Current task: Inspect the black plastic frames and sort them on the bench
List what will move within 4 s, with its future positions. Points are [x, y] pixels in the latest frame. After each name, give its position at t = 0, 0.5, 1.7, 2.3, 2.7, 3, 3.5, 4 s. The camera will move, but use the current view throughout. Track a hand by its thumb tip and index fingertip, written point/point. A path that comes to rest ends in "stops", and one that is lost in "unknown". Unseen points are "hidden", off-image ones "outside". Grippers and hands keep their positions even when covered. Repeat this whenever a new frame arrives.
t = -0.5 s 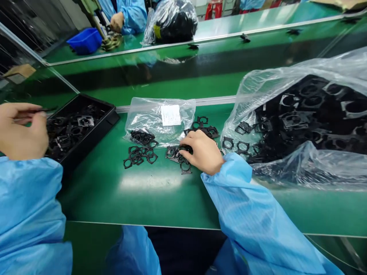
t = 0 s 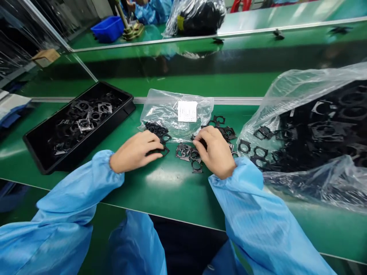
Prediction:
black plastic frame: [196, 139] [191, 139] [179, 145] [183, 142] [178, 146] [177, 148] stops
black plastic ring insert: [161, 151] [165, 139] [175, 145] [170, 142] [174, 146] stops
left hand: [159, 150]/[160, 149] [160, 139]/[162, 141] [174, 144]/[173, 147] [169, 144]/[171, 142] [169, 144]/[172, 143] [171, 144]/[173, 144] [172, 145]/[173, 145] [171, 145]/[171, 139]
right hand: [195, 139]/[193, 143] [192, 130]/[193, 140] [177, 145]/[180, 143] [181, 142]/[188, 145] [178, 146]/[181, 149] [175, 149]/[179, 150] stops

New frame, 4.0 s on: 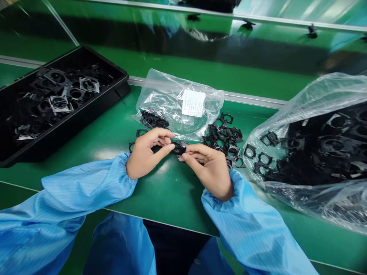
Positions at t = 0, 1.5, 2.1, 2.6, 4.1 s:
left hand: [174, 144]/[174, 137] [175, 148]/[175, 149] [172, 145]/[178, 144] [179, 154]/[181, 147] [177, 144]/[171, 151]
right hand: [179, 152]/[182, 152] [182, 150]/[175, 152] [183, 147]/[180, 144] [187, 145]/[187, 145] [179, 152]/[184, 154]

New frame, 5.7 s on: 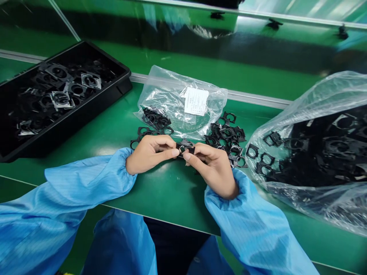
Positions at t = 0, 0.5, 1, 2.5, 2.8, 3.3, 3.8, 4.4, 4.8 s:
black plastic frame: [185, 150] [184, 154] [183, 158] [184, 156] [184, 153] [183, 153] [183, 150] stops
black plastic ring insert: [183, 150] [183, 154] [182, 158] [183, 156] [183, 153] [182, 153] [183, 150] stops

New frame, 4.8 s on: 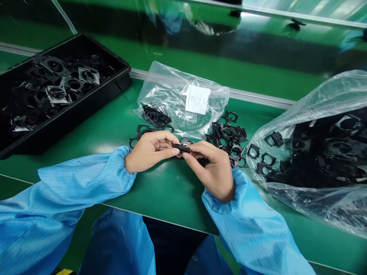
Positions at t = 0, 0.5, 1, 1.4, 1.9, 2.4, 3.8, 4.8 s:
black plastic frame: [182, 148] [182, 150] [182, 153] [184, 150] [184, 151] [184, 156] [184, 150] [183, 150]
black plastic ring insert: [181, 148] [181, 150] [181, 153] [183, 150] [183, 151] [183, 156] [184, 150] [182, 150]
left hand: [183, 151]/[179, 146] [184, 153]/[181, 150] [184, 159]/[181, 158] [185, 156]/[178, 158] [185, 151]/[178, 154] [184, 157]/[177, 162] [183, 151]/[181, 146] [180, 150]/[180, 148]
right hand: [183, 152]/[181, 152] [184, 150]/[184, 157] [180, 153]/[184, 160] [185, 147]/[188, 159] [184, 149]/[187, 159] [183, 153]/[186, 163] [184, 148]/[188, 148] [184, 148]/[185, 147]

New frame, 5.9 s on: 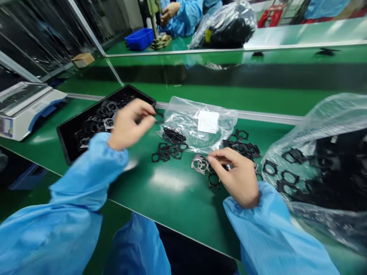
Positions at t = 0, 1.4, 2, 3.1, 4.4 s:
black plastic frame: hidden [209, 157] [203, 153] [197, 161] [195, 161]
left hand: [158, 117]/[154, 115] [192, 151]/[187, 152] [190, 157]/[193, 150] [192, 157]/[191, 157] [194, 155]/[190, 157]
right hand: [208, 155]/[207, 159] [203, 154]/[205, 163] [203, 155]/[201, 159] [195, 163]/[199, 167] [192, 164]/[197, 168]

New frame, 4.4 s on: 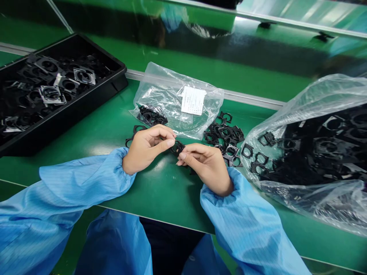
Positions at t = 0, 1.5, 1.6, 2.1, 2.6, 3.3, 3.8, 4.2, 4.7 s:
right hand: [175, 152]/[180, 155] [172, 157]/[178, 157] [169, 160]/[178, 157] [175, 150]/[179, 156] [179, 148]/[175, 149] [178, 150]/[176, 154] [179, 150]/[175, 154] [179, 149]/[177, 154] [180, 149]/[177, 151]

